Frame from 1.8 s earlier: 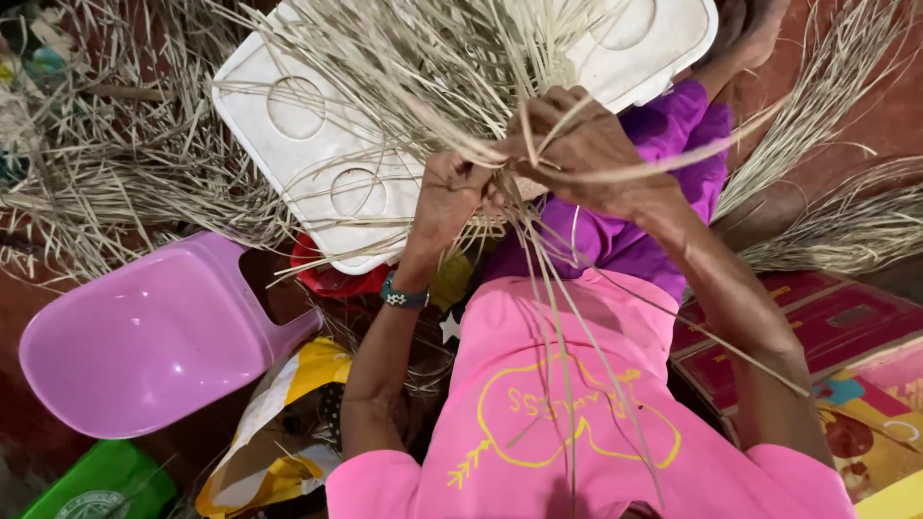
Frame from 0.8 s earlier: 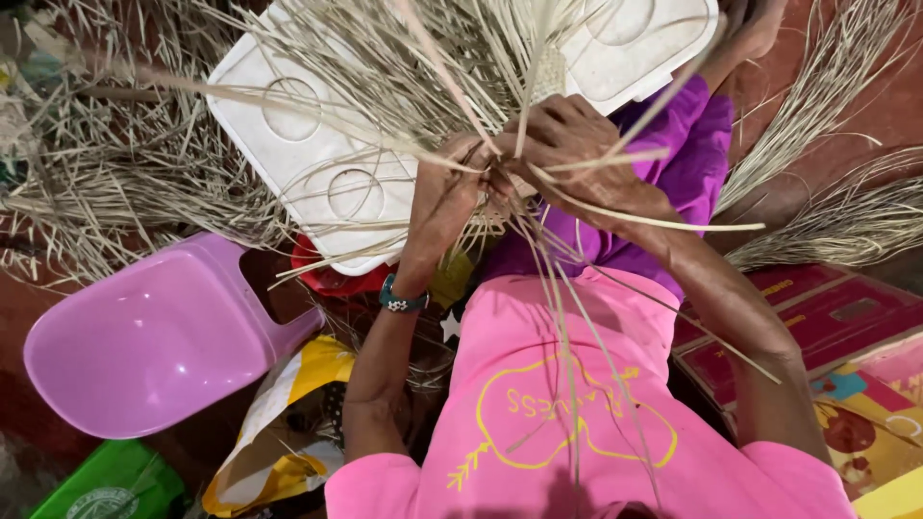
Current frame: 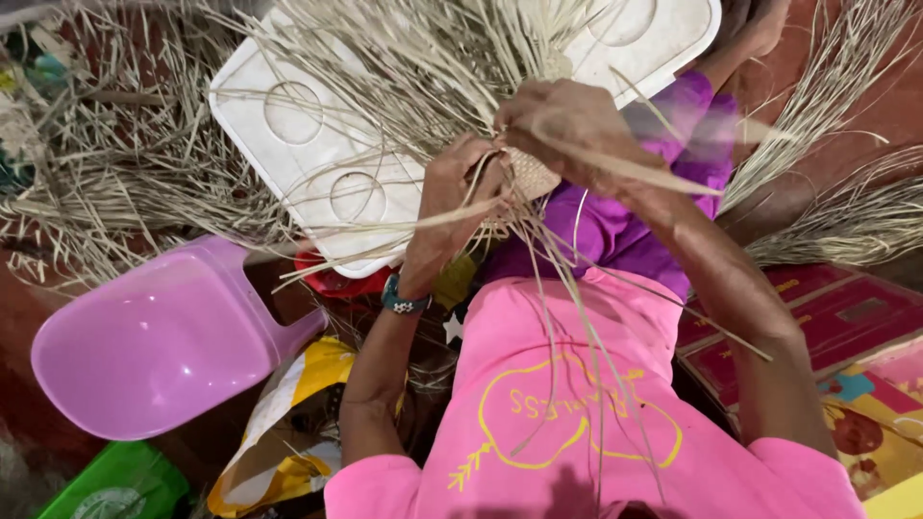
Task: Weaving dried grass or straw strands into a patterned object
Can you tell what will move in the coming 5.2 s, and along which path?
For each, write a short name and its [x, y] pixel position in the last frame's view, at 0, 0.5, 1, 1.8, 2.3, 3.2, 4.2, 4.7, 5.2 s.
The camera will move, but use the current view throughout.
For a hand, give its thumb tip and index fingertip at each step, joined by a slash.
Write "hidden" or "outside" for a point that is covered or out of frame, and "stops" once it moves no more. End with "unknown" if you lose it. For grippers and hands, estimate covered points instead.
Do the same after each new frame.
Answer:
partly woven straw piece with long loose strands: [483, 104] [482, 103] [489, 100] [488, 83] [474, 74] [501, 70] [517, 67] [478, 76] [475, 70]
left hand: [508, 161]/[507, 153] [501, 150]/[505, 149] [507, 148]/[512, 155] [515, 138]/[508, 136] [509, 144]/[510, 164] [526, 148]/[531, 155] [534, 128]/[530, 163] [513, 138]/[516, 151] [510, 135]/[521, 143]
right hand: [508, 131]/[511, 130] [513, 135]/[512, 118] [516, 115]/[501, 119] [514, 128]/[514, 110] [508, 141]/[516, 132] [560, 140]/[551, 128] [594, 159]/[568, 130] [520, 110]/[514, 98] [518, 101]/[521, 88]

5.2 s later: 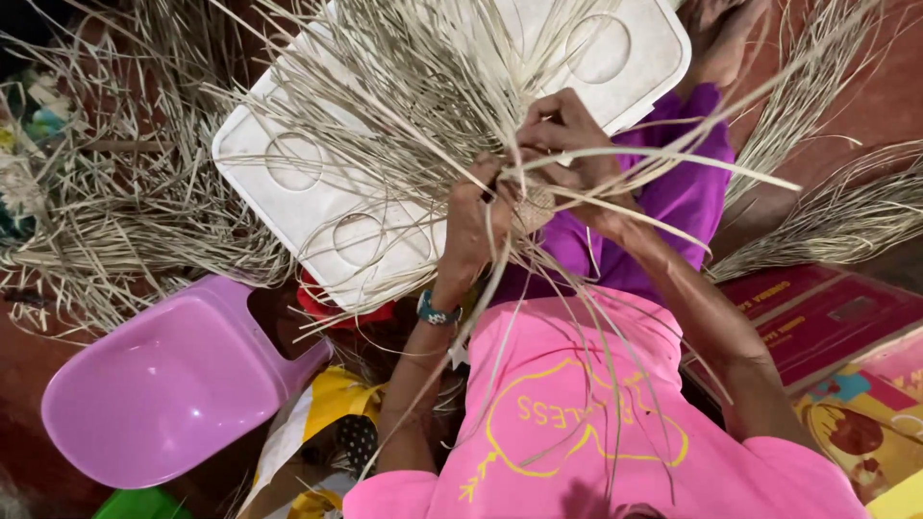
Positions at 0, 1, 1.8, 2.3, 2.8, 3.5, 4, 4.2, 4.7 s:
partly woven straw piece with long loose strands: [473, 127] [523, 115] [512, 136] [513, 131] [500, 137] [486, 131] [474, 128] [487, 135] [466, 146]
left hand: [510, 183]/[520, 188] [503, 139]/[516, 129] [397, 183]/[385, 178] [510, 166]/[497, 208] [522, 170]/[484, 200] [512, 167]/[500, 192] [519, 160]/[493, 156] [521, 161]/[448, 135] [472, 225]/[460, 224]
right hand: [515, 153]/[517, 141] [567, 170]/[556, 152] [581, 176]/[560, 183] [653, 172]/[610, 162] [556, 179]/[550, 152] [525, 169]/[520, 137] [517, 154]/[519, 155] [498, 260]/[487, 276] [510, 150]/[512, 137]

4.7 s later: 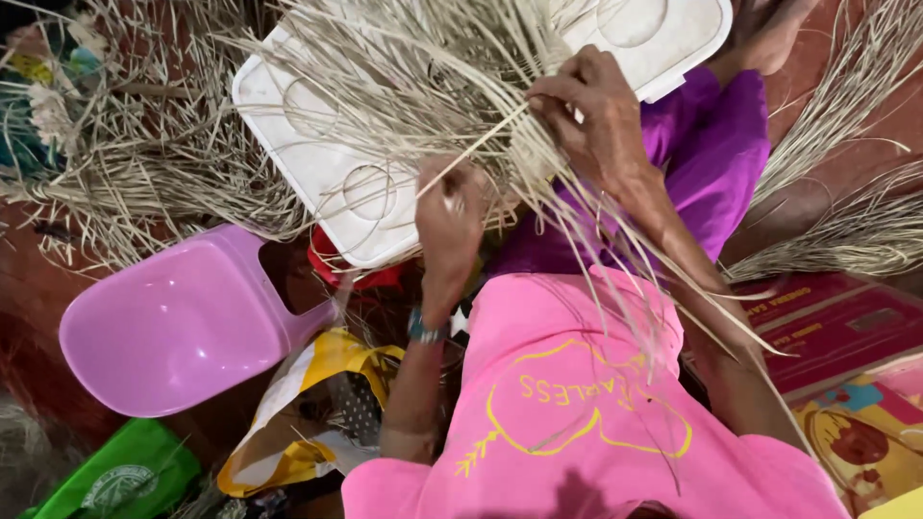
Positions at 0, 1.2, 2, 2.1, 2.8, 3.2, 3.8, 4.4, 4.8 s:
partly woven straw piece with long loose strands: [483, 94] [493, 119] [504, 121] [503, 119] [502, 118] [506, 115] [513, 114] [507, 110] [506, 104]
left hand: [481, 176]/[469, 174] [525, 175]/[535, 182] [548, 186]/[545, 179] [539, 189]/[545, 175] [532, 173]/[543, 200] [527, 186]/[534, 176] [525, 170]/[529, 178] [538, 172]/[540, 183] [528, 159]/[537, 183]
right hand: [529, 105]/[532, 90] [562, 194]/[535, 179] [559, 170]/[548, 159] [562, 166]/[552, 156] [565, 199]/[549, 181] [553, 187]/[540, 171] [565, 206]/[547, 184] [541, 162]/[536, 140] [554, 167]/[538, 151]

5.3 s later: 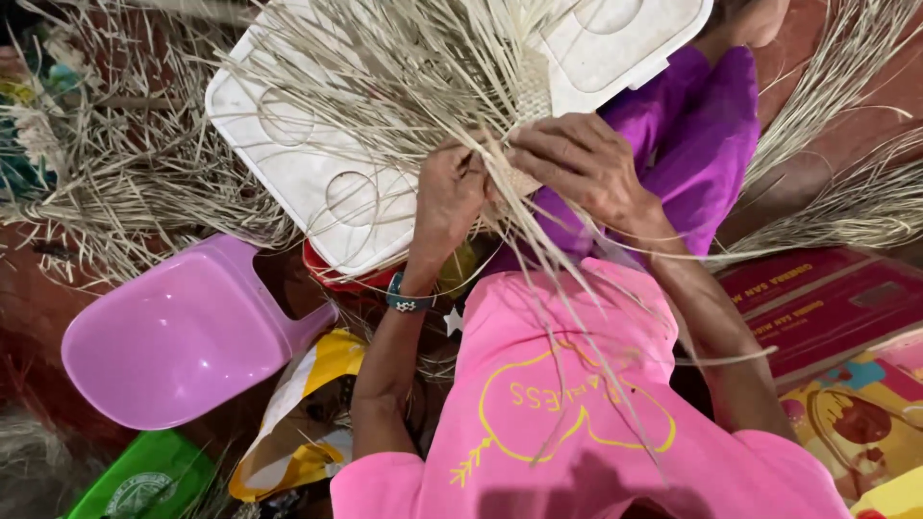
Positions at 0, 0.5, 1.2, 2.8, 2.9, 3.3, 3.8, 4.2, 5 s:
partly woven straw piece with long loose strands: [479, 101] [476, 99] [471, 102] [467, 95] [467, 94] [470, 107] [466, 111] [460, 105] [469, 102]
left hand: [482, 158]/[500, 159] [487, 169]/[487, 146] [497, 185]/[497, 163] [488, 153]/[488, 131] [484, 155]/[487, 128] [332, 23]/[362, 49] [501, 137]/[484, 169] [494, 135]/[460, 172] [526, 134]/[507, 158]
right hand: [534, 172]/[513, 153] [533, 161]/[519, 157] [544, 160]/[517, 153] [479, 176]/[496, 144] [524, 147]/[513, 148] [570, 145]/[543, 160] [865, 128]/outside [498, 136]/[488, 104] [538, 160]/[548, 162]

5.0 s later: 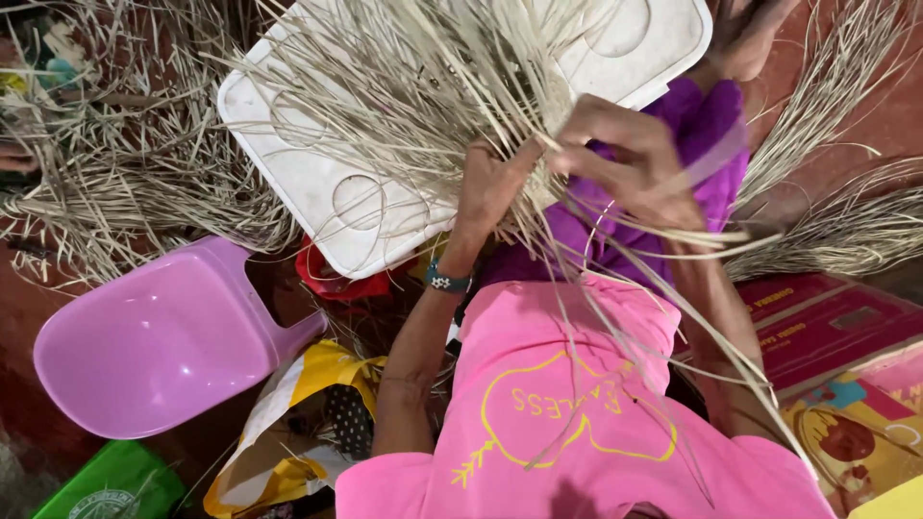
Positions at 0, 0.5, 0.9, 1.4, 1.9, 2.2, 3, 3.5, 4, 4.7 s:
left hand: [542, 143]/[519, 165] [517, 149]/[498, 169] [537, 169]/[544, 139] [530, 139]/[520, 126] [342, 135]/[321, 131] [405, 185]/[404, 168] [504, 182]/[500, 189] [506, 194]/[512, 204] [507, 193]/[511, 182] [491, 171]/[497, 176]
right hand: [558, 165]/[567, 167] [538, 130]/[534, 114] [536, 130]/[541, 122] [541, 129]/[550, 128] [544, 124]/[553, 122] [534, 147]/[532, 125] [535, 151]/[525, 131] [552, 164]/[569, 140] [587, 172]/[550, 172] [554, 208]/[529, 121]

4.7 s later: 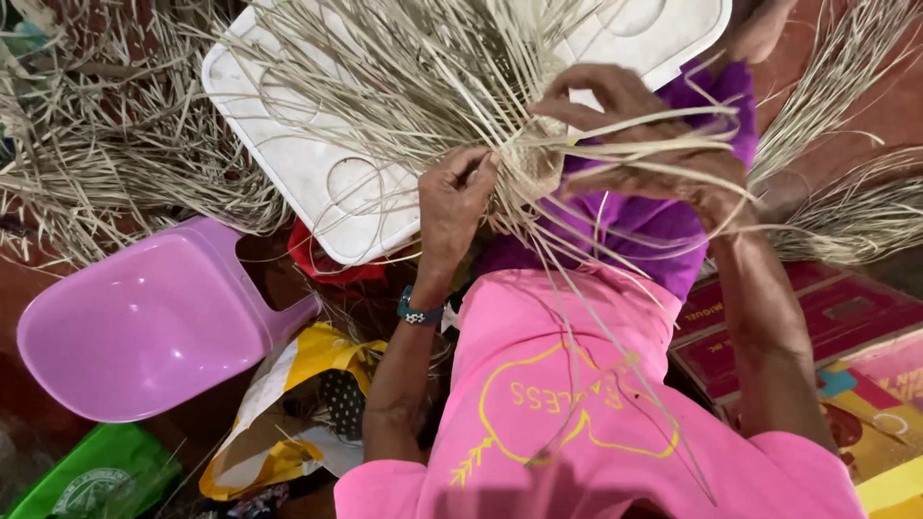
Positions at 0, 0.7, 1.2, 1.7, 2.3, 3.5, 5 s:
partly woven straw piece with long loose strands: [487, 98] [502, 102] [502, 100] [503, 100] [507, 95] [505, 92] [491, 101]
left hand: [494, 157]/[500, 163] [509, 167]/[515, 176] [521, 166]/[522, 156] [521, 154]/[513, 144] [516, 161]/[531, 160] [515, 161]/[525, 158] [496, 168]/[518, 145]
right hand: [560, 199]/[535, 105] [570, 124]/[552, 117] [530, 142]/[521, 129] [531, 149]/[525, 140] [527, 178]/[518, 152] [553, 159]/[534, 119] [544, 168]/[534, 159]

